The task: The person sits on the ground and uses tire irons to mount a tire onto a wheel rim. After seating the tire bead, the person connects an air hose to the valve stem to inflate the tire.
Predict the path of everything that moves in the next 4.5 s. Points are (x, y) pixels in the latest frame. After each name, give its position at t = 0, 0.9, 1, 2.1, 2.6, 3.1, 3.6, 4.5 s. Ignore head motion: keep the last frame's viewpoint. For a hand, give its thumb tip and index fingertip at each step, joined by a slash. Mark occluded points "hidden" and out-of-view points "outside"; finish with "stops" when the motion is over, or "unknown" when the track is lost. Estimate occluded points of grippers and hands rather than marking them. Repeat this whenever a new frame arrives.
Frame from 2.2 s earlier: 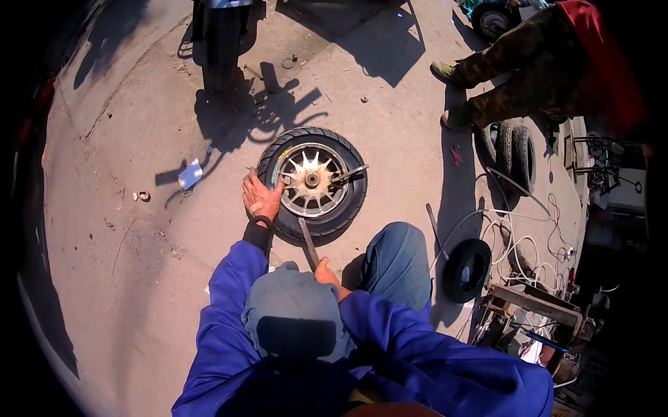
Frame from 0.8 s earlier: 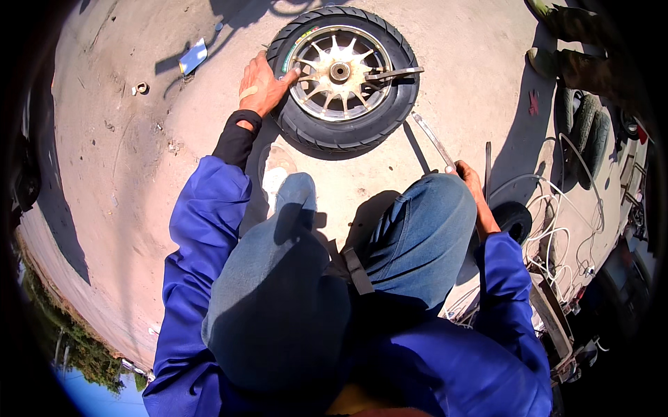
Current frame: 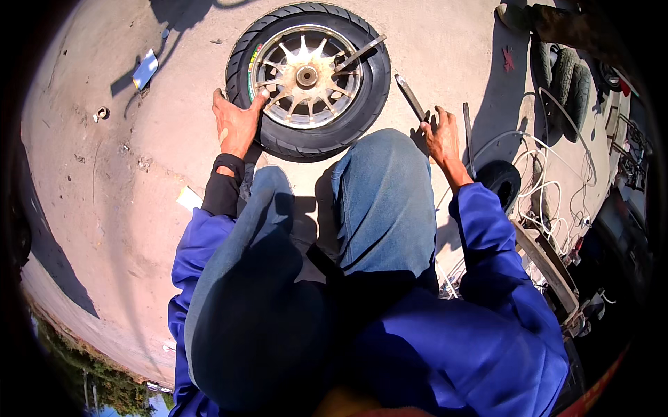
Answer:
scooter wheel with black tire: (308, 79) (287, 55) (291, 54) (286, 59) (284, 58) (294, 57) stops
long steel tire iron: (413, 102) (464, 57) (423, 33) (329, 54) (341, 27) (368, 180) (449, 95) (449, 95)
metal pliers: (359, 53) (359, 53) (359, 53) (359, 53) (359, 53) (359, 53) (359, 53) (346, 64)
left hand: (264, 94)/(216, 92) (310, 130)/(298, 92) (310, 131)/(302, 91) (306, 105)/(299, 95) (267, 81)/(262, 52) (252, 51)/(218, 30) (311, 69)/(316, 55) (331, 129)/(312, 85)
right hand: (424, 122)/(436, 107) (498, 18)/(477, 12) outside outside/(309, 9) (297, 10)/(306, 20) (335, 175)/(345, 192) (411, 71)/(449, 42) (365, 70)/(369, 71)

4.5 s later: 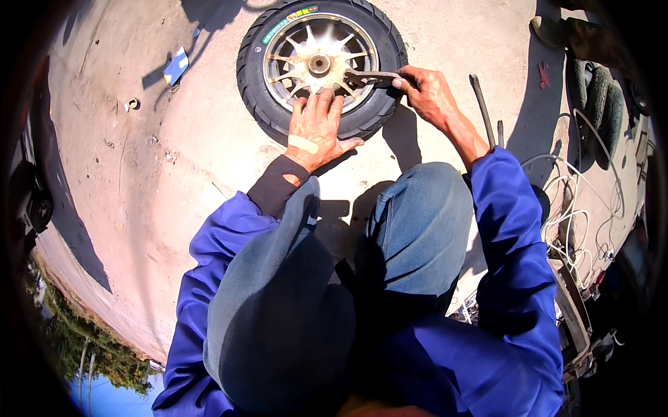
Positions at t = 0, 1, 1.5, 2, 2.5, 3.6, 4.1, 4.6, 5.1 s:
scooter wheel with black tire: (322, 69) (323, 70) (326, 72) (323, 69) (323, 77) (417, 368) outside outside (477, 416)
metal pliers: (376, 76) (376, 80) (447, 103) hidden hidden (418, 128) stops
left hand: (358, 142)/(341, 96) (354, 78)/(350, 73) (370, 142)/(346, 88) (353, 146)/(341, 103) (275, 83)/(240, 80) (300, 329)/(294, 279) outside/(460, 411) outside/(457, 413) (493, 410)/(506, 392)
right hand: (396, 83)/(400, 84) (404, 83)/(404, 78) (440, 111)/(443, 124) (365, 90)/(370, 65) (391, 64)/(409, 59) (466, 391)/(454, 360) outside outside outside

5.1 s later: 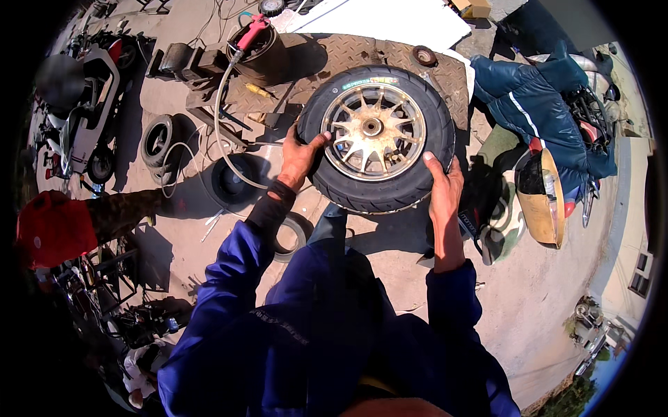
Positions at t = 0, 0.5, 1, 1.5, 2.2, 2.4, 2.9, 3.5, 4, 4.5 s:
scooter wheel with black tire: (375, 136) (355, 76) (361, 79) stops
pink tire inflator with gauge and hose: (254, 31) (254, 31) (254, 31) (245, 45) (222, 37) (213, 57) (354, 192) (448, 194) (391, 206) (378, 161)
left hand: (327, 133)/(304, 123) (314, 89)/(289, 74) (324, 102)/(306, 82) (247, 14)/(235, 20) outside (169, 25)/(190, 19) (359, 152)/(343, 142) (456, 82)/(431, 40) (413, 102)/(408, 96) (414, 137)/(409, 144)
right hand: (428, 154)/(436, 145) (379, 96)/(389, 85) (375, 102)/(379, 95) (403, 84)/(407, 81) (453, 102)/(459, 89) (414, 46)/(410, 43) (366, 3)/outside (466, 85)/(434, 82) (419, 176)/(414, 178) (429, 100)/(421, 102)

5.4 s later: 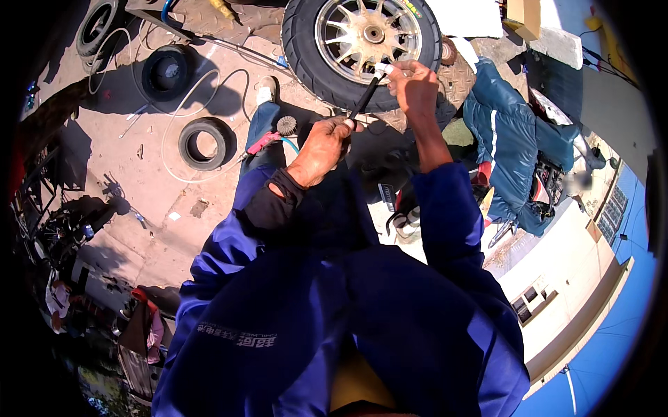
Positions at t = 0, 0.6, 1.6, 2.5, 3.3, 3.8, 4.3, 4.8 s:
scooter wheel with black tire: (365, 40) (365, 40) (365, 40) (365, 40) (361, 41) (362, 39) (354, 32) (354, 31)
pink tire inflator with gauge and hose: (271, 140) (255, 127) (262, 112) (273, 111) (266, 127) (236, 165) (233, 171) (231, 172)
left hand: (352, 121)/(361, 132) (347, 111)/(344, 102) (360, 90)/(361, 82) (273, 121)/(258, 118) (261, 135)/(253, 134) (233, 176)/(223, 177) (233, 185)/(222, 189) (232, 184)/(220, 188)
right hand: (388, 67)/(392, 70) (386, 72)/(391, 73) (383, 85)/(386, 72) (399, 96)/(406, 75) (428, 67)/(441, 54) (416, 37)/(440, 28) (403, 33)/(428, 21) (377, 78)/(391, 80)

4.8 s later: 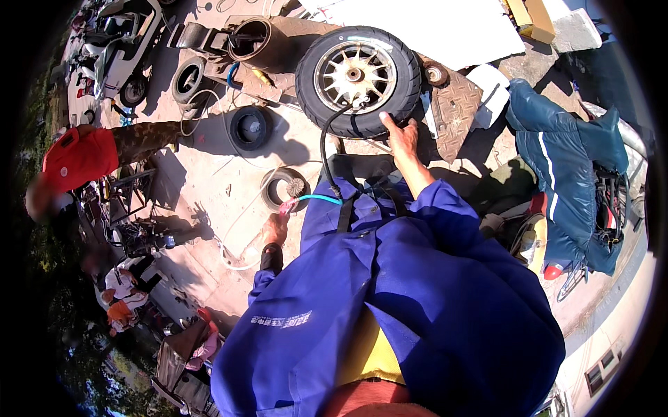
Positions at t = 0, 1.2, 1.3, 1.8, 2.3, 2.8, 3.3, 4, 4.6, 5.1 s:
scooter wheel with black tire: (357, 80) (356, 57) (360, 56) (349, 62) (338, 53) (343, 58) (341, 56) (351, 81) (356, 97) (346, 100)
pink tire inflator with gauge and hose: (288, 205) (252, 191) (251, 186) (252, 184) (246, 186) (254, 188) (261, 187) (248, 208) (238, 214) (237, 213)
left hand: (287, 214)/(279, 218) (251, 197)/(244, 200) (250, 193)/(243, 196) (248, 192)/(242, 195) (244, 195)/(240, 199) (249, 196)/(244, 197) (256, 195)/(251, 196) (244, 214)/(240, 218) (236, 220)/(230, 225) (234, 220)/(229, 225)
right hand: (383, 115)/(409, 117) (345, 101)/(398, 88) (349, 103)/(401, 92) (328, 117)/(386, 107) (326, 46)/(377, 32) (333, 12)/(376, 15) (327, 7)/(365, 9) (374, 68)/(401, 55) (385, 121)/(418, 93) (362, 130)/(403, 102)

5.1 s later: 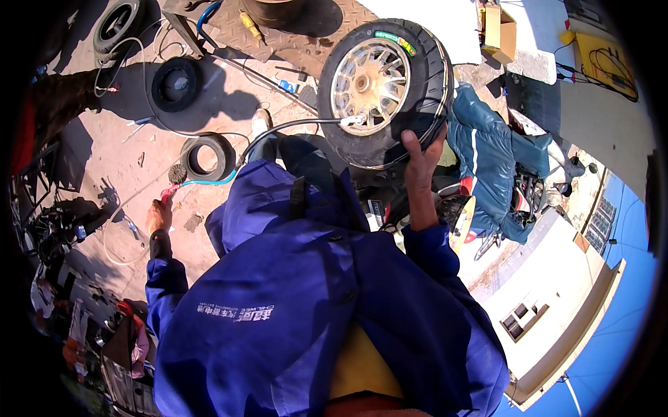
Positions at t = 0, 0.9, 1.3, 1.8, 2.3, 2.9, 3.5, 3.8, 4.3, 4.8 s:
scooter wheel with black tire: (382, 92) (380, 91) (385, 86) (392, 76) (391, 74) (389, 72) (389, 71) (389, 70) hidden hidden
pink tire inflator with gauge and hose: (170, 191) (175, 196) (176, 190) (180, 168) stops
left hand: (168, 200)/(161, 207) (174, 204)/(168, 211) (174, 199)/(167, 206) (179, 178)/(171, 184) (179, 173)/(172, 181) stops
right hand: (404, 131)/(431, 111) (402, 129)/(430, 107) (412, 112)/(454, 96) (426, 82)/(464, 73) (426, 81)/(468, 72) (423, 77)/(469, 67) stops

